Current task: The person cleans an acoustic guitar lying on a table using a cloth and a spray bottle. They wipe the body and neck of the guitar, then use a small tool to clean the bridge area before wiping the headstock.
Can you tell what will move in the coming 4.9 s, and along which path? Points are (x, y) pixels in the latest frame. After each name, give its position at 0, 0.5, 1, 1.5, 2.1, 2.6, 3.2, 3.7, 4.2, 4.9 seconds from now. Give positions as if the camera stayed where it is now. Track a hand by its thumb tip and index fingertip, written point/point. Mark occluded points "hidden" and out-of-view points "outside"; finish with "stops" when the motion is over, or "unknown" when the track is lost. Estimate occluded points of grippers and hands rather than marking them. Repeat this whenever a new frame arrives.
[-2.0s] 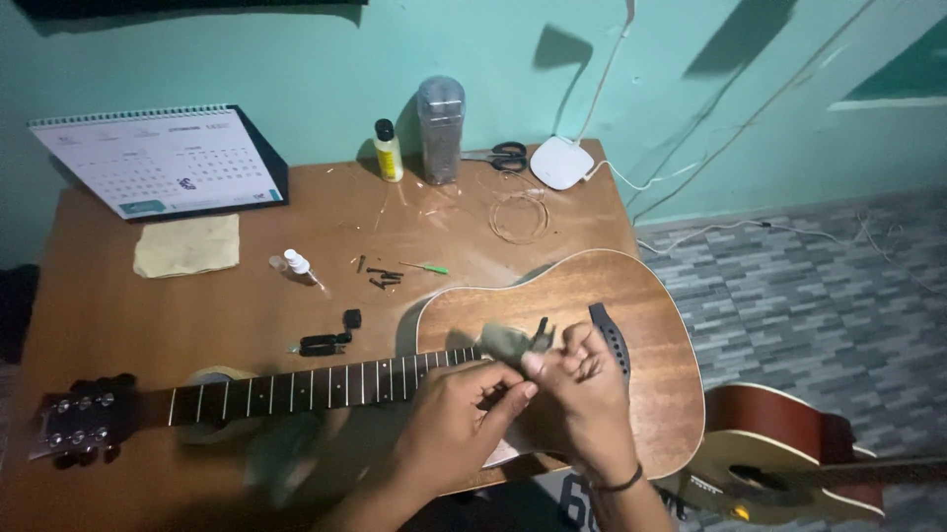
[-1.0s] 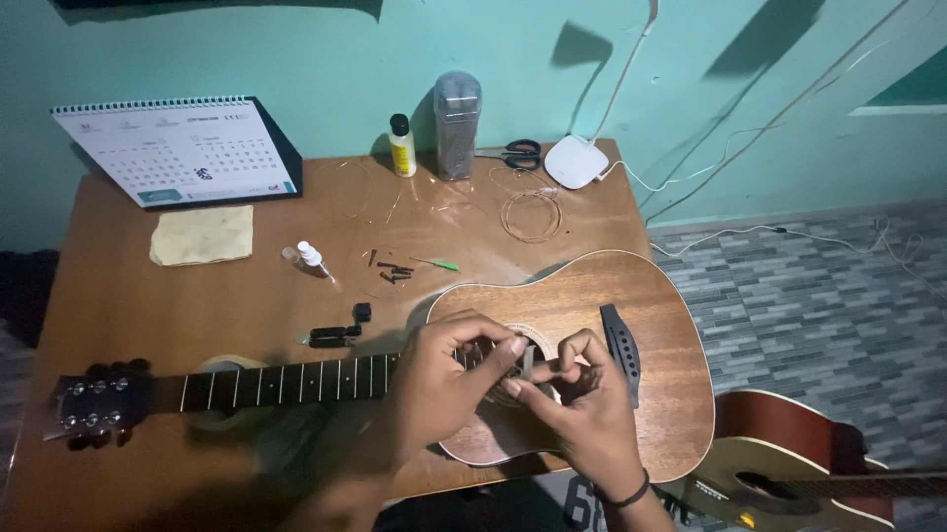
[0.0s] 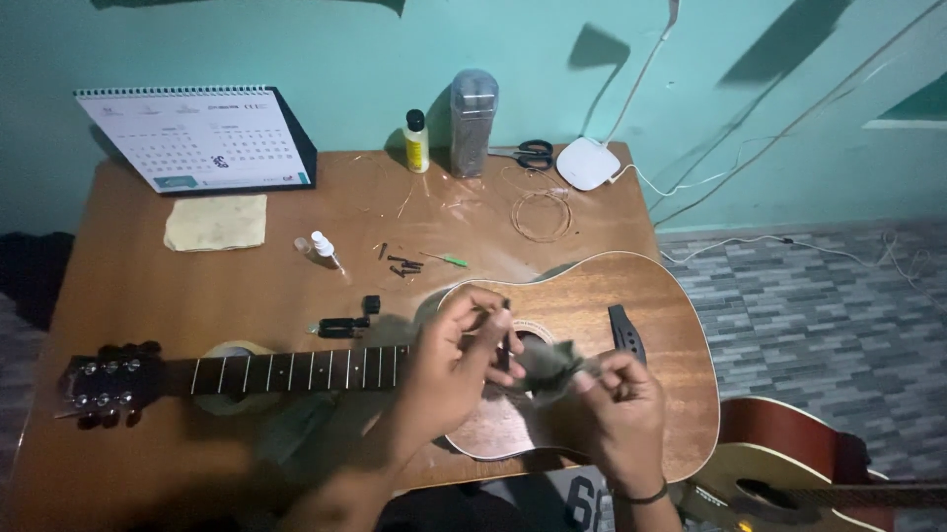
small gray-green cloth: (552, 369) (561, 365) (698, 384) (631, 318) (645, 369) (644, 362) (623, 318) (643, 408) (635, 363) (661, 462)
thin black guitar saddle: (505, 334) (532, 361) (537, 383) (569, 387) (582, 409) (590, 416) (596, 425) (594, 431) (593, 428) (602, 444)
left hand: (506, 319)/(512, 321) (548, 397)/(540, 360) (551, 398)/(556, 381) (569, 404)/(573, 389) (573, 420)/(582, 407) (576, 427)/(589, 417) (580, 435)/(595, 422) (581, 443)/(595, 429) (581, 439)/(590, 425) (594, 457)/(594, 430)
right hand: (573, 378)/(590, 384) (561, 375)/(599, 384) (692, 394)/(701, 378) (611, 349)/(615, 310) (640, 389)/(644, 371) (643, 396)/(645, 373) (623, 315)/(628, 321) (647, 422)/(655, 426) (631, 350)/(632, 356) (626, 451)/(623, 426)

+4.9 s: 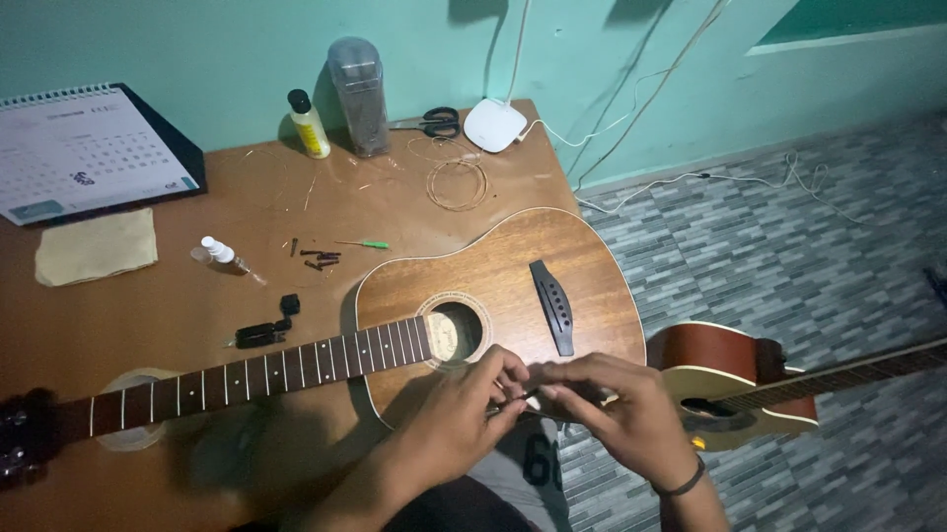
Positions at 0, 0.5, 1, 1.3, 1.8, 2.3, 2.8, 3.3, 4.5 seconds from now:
small gray-green cloth: (580, 398) (568, 398) (568, 398) (568, 398) (568, 398) (568, 398) (568, 398) (568, 398) (498, 239)
thin black guitar saddle: (528, 393) (568, 334) (555, 320) (550, 316) stops
left hand: (523, 407)/(520, 382) (521, 404)/(508, 351) (504, 420)/(505, 357) (505, 420)/(505, 357) (505, 420)/(505, 355) (506, 421)/(506, 355) stops
right hand: (548, 395)/(543, 372) (575, 334)/(578, 336) (559, 327)/(560, 310) (554, 323)/(555, 308) (562, 329)/(560, 311) (563, 334)/(559, 312) (561, 328)/(554, 308) (565, 328)/(585, 337) (500, 262)/(485, 237)

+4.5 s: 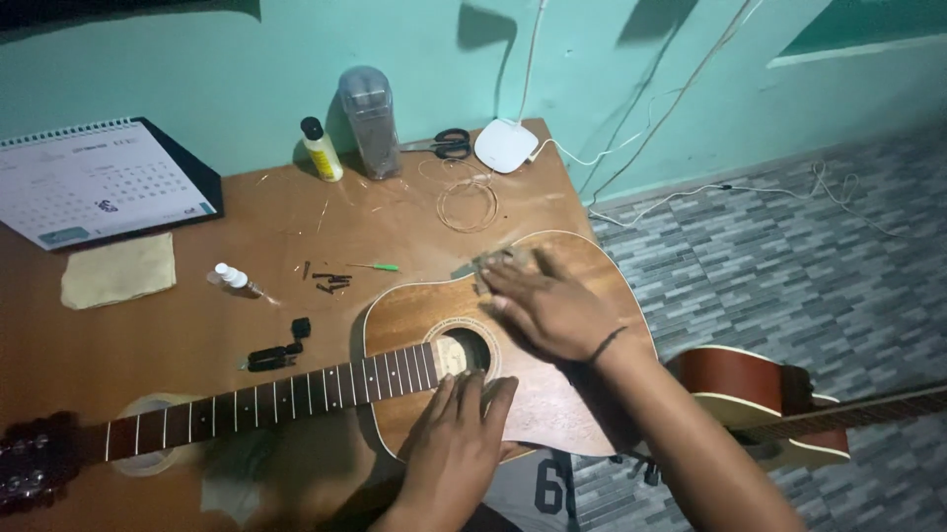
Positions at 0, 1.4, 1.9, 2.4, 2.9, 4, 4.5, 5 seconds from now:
small gray-green cloth: (499, 267) (609, 399) (547, 387) (489, 274) (351, 331) (378, 365) (386, 399) (341, 346)
left hand: (517, 453)/(510, 378) (517, 450)/(505, 378) (510, 455)/(498, 377) (473, 463)/(425, 371) (342, 416)/(323, 367) (346, 416)/(324, 362) (346, 418)/(325, 366) (347, 414)/(324, 372)
right hand: (502, 290)/(489, 262) (600, 449)/(598, 393) (525, 434)/(523, 386) (468, 307)/(463, 286) (377, 359)/(363, 338) (411, 359)/(403, 343) (416, 400)/(409, 388) (382, 370)/(360, 351)

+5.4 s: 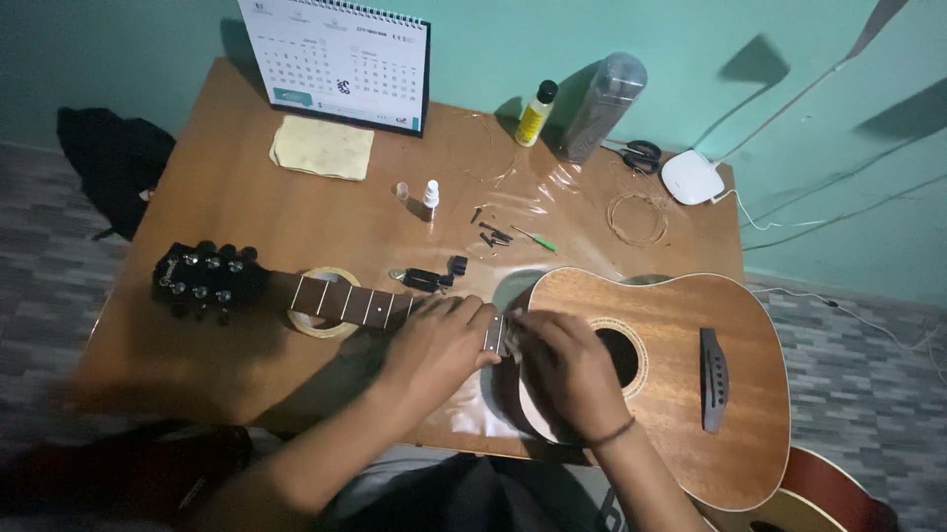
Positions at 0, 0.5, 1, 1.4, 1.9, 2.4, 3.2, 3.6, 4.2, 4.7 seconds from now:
small gray-green cloth: (512, 331) (505, 347) (492, 326) (471, 333) (452, 334) (438, 320) (402, 313) (400, 313) (372, 309) (351, 310)
left hand: (495, 362)/(490, 316) (455, 367)/(459, 298) (411, 345)/(415, 298) (412, 344)/(414, 297) (415, 345)/(414, 298) (416, 343)/(416, 295) (405, 347)/(388, 272) (314, 337)/(287, 324) (271, 308)/(293, 304) (271, 305)/(296, 299)
right hand: (526, 349)/(516, 325) (524, 361)/(510, 343) (497, 336)/(489, 328) (482, 333)/(475, 331) (459, 333)/(457, 320) (443, 320)/(442, 309) (403, 308)/(407, 303) (408, 321)/(405, 317) (386, 310)/(378, 305) (372, 305)/(359, 300)

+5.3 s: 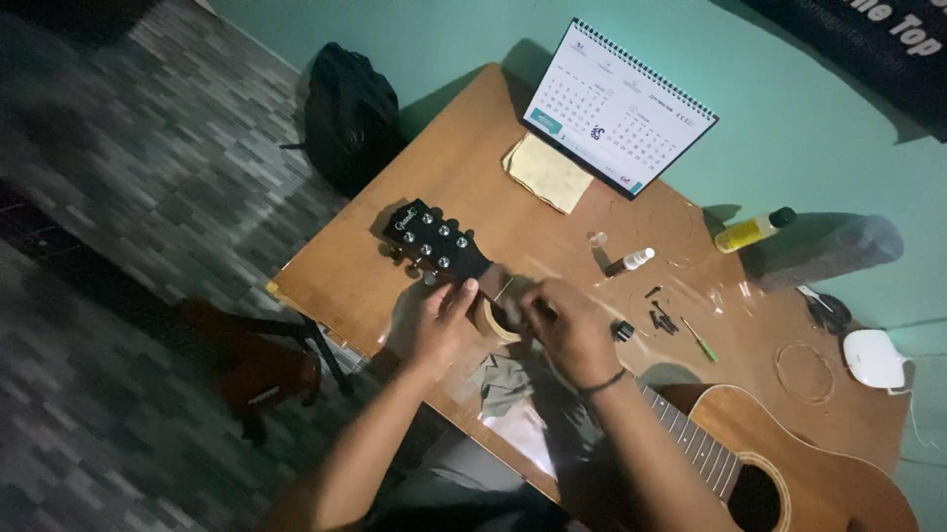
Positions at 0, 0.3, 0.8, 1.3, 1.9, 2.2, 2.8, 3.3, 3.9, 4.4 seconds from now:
small gray-green cloth: (512, 303) (515, 284) (496, 282) (477, 254) (458, 248) (462, 247) (462, 246) (447, 226) (443, 234) (428, 224)
left hand: (470, 289)/(471, 299) (474, 291)/(475, 292) (463, 296)/(469, 299) (480, 311)/(472, 280) (479, 316)/(475, 291) (481, 310)/(476, 288) (481, 314)/(477, 302) (476, 321)/(475, 322) (488, 316)/(486, 310) (490, 325)/(477, 327)
right hand: (521, 307)/(523, 309) (520, 303)/(515, 291) (502, 278)/(500, 274) (478, 258)/(481, 258) (465, 255)/(465, 254) (470, 260)/(468, 255) (466, 259)/(470, 252) (453, 234)/(462, 225) (439, 243)/(448, 231) (422, 228)/(431, 217)

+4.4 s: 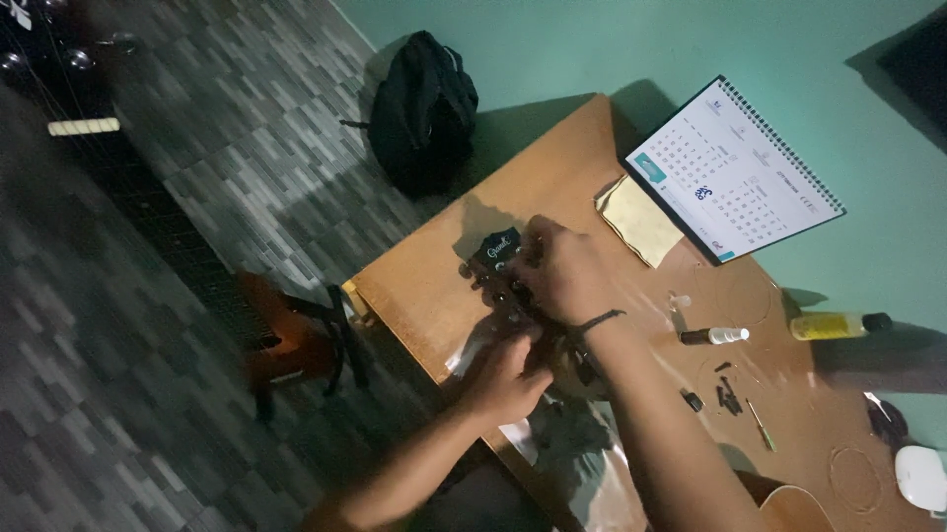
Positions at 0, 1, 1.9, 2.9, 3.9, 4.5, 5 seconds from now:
small gray-green cloth: (527, 256) (512, 241) (508, 226) (479, 246) (476, 258) (499, 249) (526, 307)
left hand: (561, 369)/(541, 366) (569, 361)/(562, 355) (556, 358)/(554, 344) (552, 370)/(557, 344) (548, 375)/(552, 365) (549, 385)/(542, 361) (552, 375)/(543, 380)
right hand: (520, 259)/(531, 249) (514, 246)/(521, 240) (507, 239)/(515, 228) (471, 256)/(469, 252) (483, 272)/(467, 268) (511, 269)/(501, 271) (533, 319)/(529, 313)

